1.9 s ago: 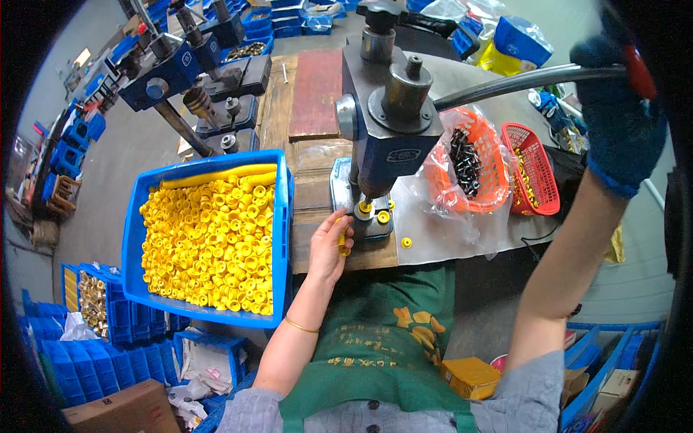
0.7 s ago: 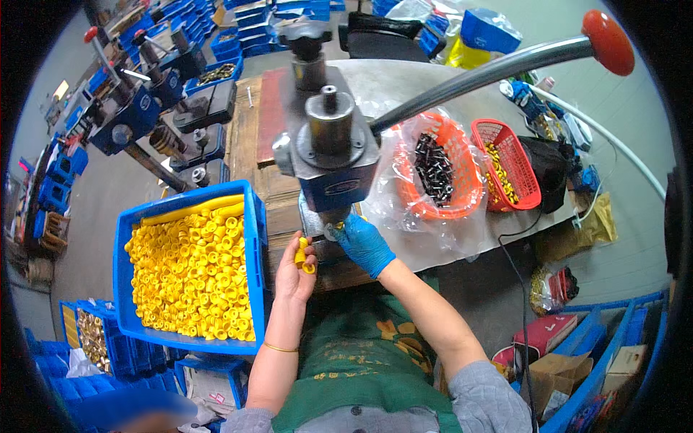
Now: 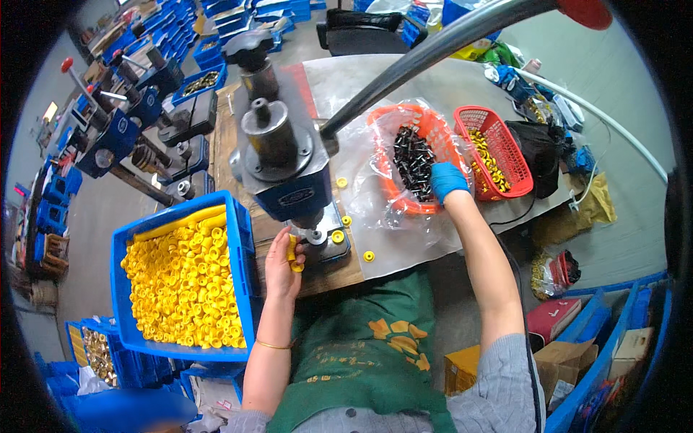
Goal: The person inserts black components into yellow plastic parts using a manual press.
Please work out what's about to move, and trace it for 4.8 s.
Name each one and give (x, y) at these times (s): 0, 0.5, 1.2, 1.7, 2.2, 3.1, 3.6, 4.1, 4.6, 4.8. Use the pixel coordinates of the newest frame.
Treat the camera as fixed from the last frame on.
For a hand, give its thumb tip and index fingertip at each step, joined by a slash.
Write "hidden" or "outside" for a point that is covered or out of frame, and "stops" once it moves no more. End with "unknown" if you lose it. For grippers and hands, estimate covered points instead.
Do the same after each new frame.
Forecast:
steel press lever with red knob: (455, 37) (455, 37) (455, 37) (455, 37) (455, 37) (455, 37) (455, 37) (399, 232) (462, 54) (462, 54)
black pin with yellow caps: hidden (373, 213) (308, 257) (310, 256) (318, 238) stops
left hand: (284, 235)/(288, 229) (277, 243)/(286, 237) (273, 238)/(283, 231) (271, 238)/(279, 229) (310, 244)/(297, 241) (279, 246)/(286, 239) (281, 253)/(277, 246) (289, 247)/(290, 248) (283, 246)/(286, 245) (286, 243)/(284, 241)
right hand: (435, 173)/(435, 172) (395, 207)/(389, 204) (326, 258)/(323, 247) (323, 252)/(317, 251) (332, 240)/(325, 240) (322, 231)/(324, 224) (481, 141)/(463, 109) (428, 301)/(423, 225) (353, 216)/(344, 191) (324, 239)/(321, 224)

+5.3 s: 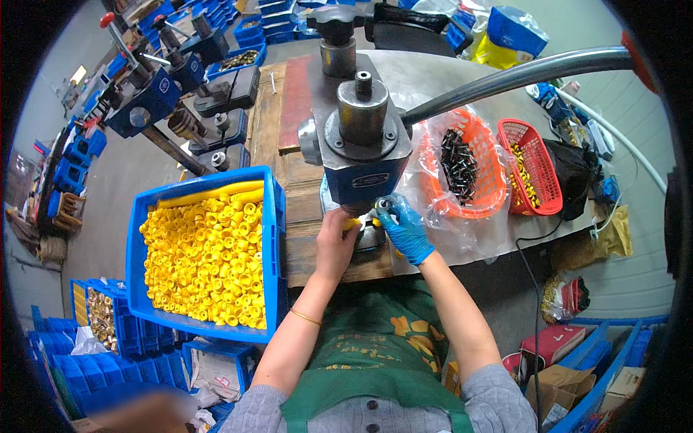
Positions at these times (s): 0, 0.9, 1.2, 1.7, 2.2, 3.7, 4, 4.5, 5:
steel press lever with red knob: (531, 74) (531, 74) (539, 71) (489, 229) (484, 51) stops
stack of yellow plastic caps: (349, 224) (320, 232) (329, 235) (338, 231) (322, 229) (329, 228) (339, 231) (338, 238) (337, 230)
black pin with yellow caps: (383, 206) (358, 219) (358, 219) (358, 219) (357, 219) (449, 232) (536, 178) hidden hidden
orange plastic-lined basket of black pins: (461, 165) (461, 165) (461, 165) (461, 165) (461, 165) (461, 165) (461, 165) (465, 147) (467, 143)
left hand: (357, 224)/(347, 214) (317, 224)/(318, 224) (331, 228)/(329, 224) (332, 227)/(332, 221) (334, 224)/(328, 217) (342, 228)/(331, 227) (347, 233)/(339, 226) (348, 242)/(340, 233) (348, 234)/(339, 226)
right hand: (378, 213)/(381, 199) (376, 229)/(373, 206) unknown

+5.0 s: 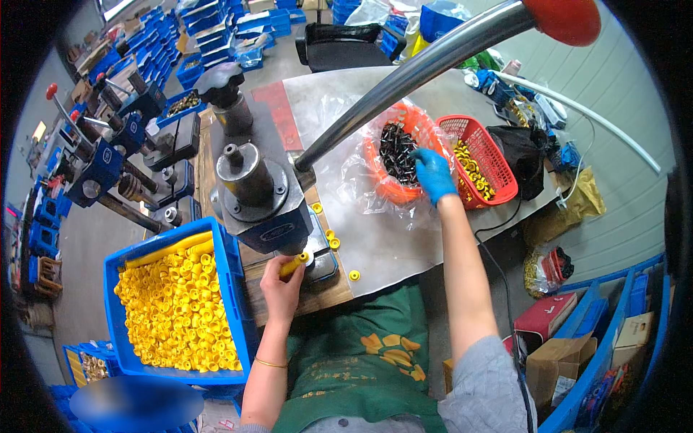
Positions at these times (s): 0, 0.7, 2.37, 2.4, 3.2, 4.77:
steel press lever with red knob: (433, 60) (433, 60) (414, 238) (400, 244) (451, 74) (424, 239)
left hand: (302, 267)/(292, 261) (301, 263)/(291, 257) (305, 271)/(301, 264) (304, 271)/(300, 264) (297, 263)/(287, 258) (287, 271)/(285, 265)
right hand: (415, 163)/(412, 156) (410, 157)/(414, 156) (451, 317)/(447, 248) (430, 316)/(425, 252) (312, 256)/(306, 242) (460, 300)/(453, 223)

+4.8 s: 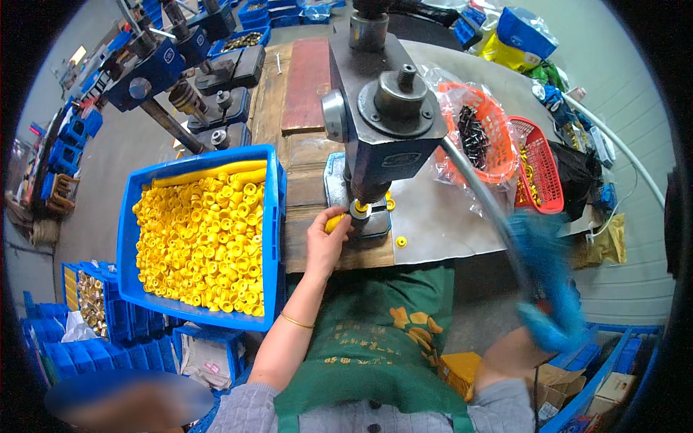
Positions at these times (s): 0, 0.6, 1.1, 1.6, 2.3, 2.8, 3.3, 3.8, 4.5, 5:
steel press lever with red knob: (498, 222) (549, 67) (549, 67) (549, 67) (549, 67) (549, 67) (549, 67) (479, 221) (554, 71) (554, 71)
stack of yellow plastic caps: (335, 222) (334, 216) (333, 215) (350, 212) (359, 211) (330, 231) (328, 235) (337, 228) (323, 217) (357, 215)
black pin with yellow caps: (361, 207) (361, 207) (517, 143) hidden hidden hidden hidden hidden hidden hidden
black pin with yellow caps: hidden hidden hidden hidden hidden (371, 207) (367, 205) (367, 205) (358, 205) (400, 198)
left hand: (340, 219)/(338, 213) (348, 215)/(343, 207) (349, 213)/(340, 208) (359, 215)/(354, 206) (367, 217)/(359, 204) (345, 225)/(344, 218) (344, 231)/(342, 222) (354, 222)/(353, 215) (336, 212)/(333, 204) (365, 216)/(361, 208)
right hand: (505, 295)/(521, 217) (396, 199)/(393, 183) (499, 152)/(507, 143) (528, 151)/(531, 143) (476, 130)/(479, 127) (383, 200)/(383, 197) (402, 186)/(399, 172) (500, 307)/(500, 229) (360, 211)/(363, 202) (396, 205)/(401, 189)

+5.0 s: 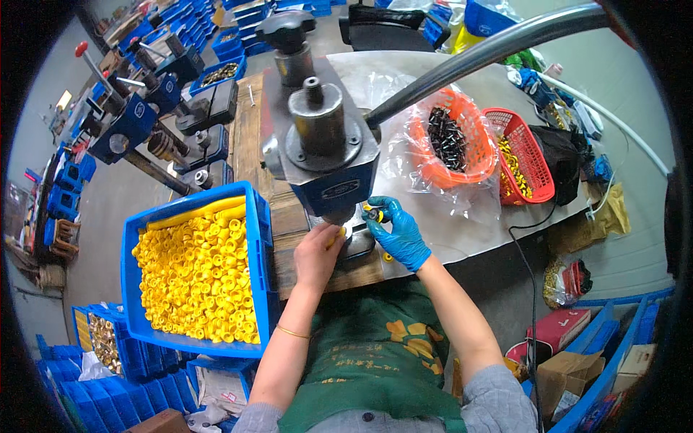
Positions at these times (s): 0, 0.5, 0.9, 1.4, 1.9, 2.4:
steel press lever with red knob: (493, 50) (493, 50) (493, 50) (495, 210) (506, 39) (501, 47)
stack of yellow plastic caps: (335, 237) (304, 251) (306, 249) (312, 247) (313, 238) (311, 233)
black pin with yellow caps: (374, 213) (350, 225) (345, 224) (345, 224) (345, 224) (355, 214)
left hand: (343, 237)/(338, 229) (318, 241)/(319, 237) (317, 241)/(315, 234) (326, 236)/(326, 229) (323, 233)/(319, 227) (326, 230)/(318, 226)
right hand: (371, 221)/(374, 205) (352, 231)/(350, 214) (352, 233)/(354, 223) (570, 281)/(579, 163) (538, 164)/(522, 107) (363, 214)/(364, 195)

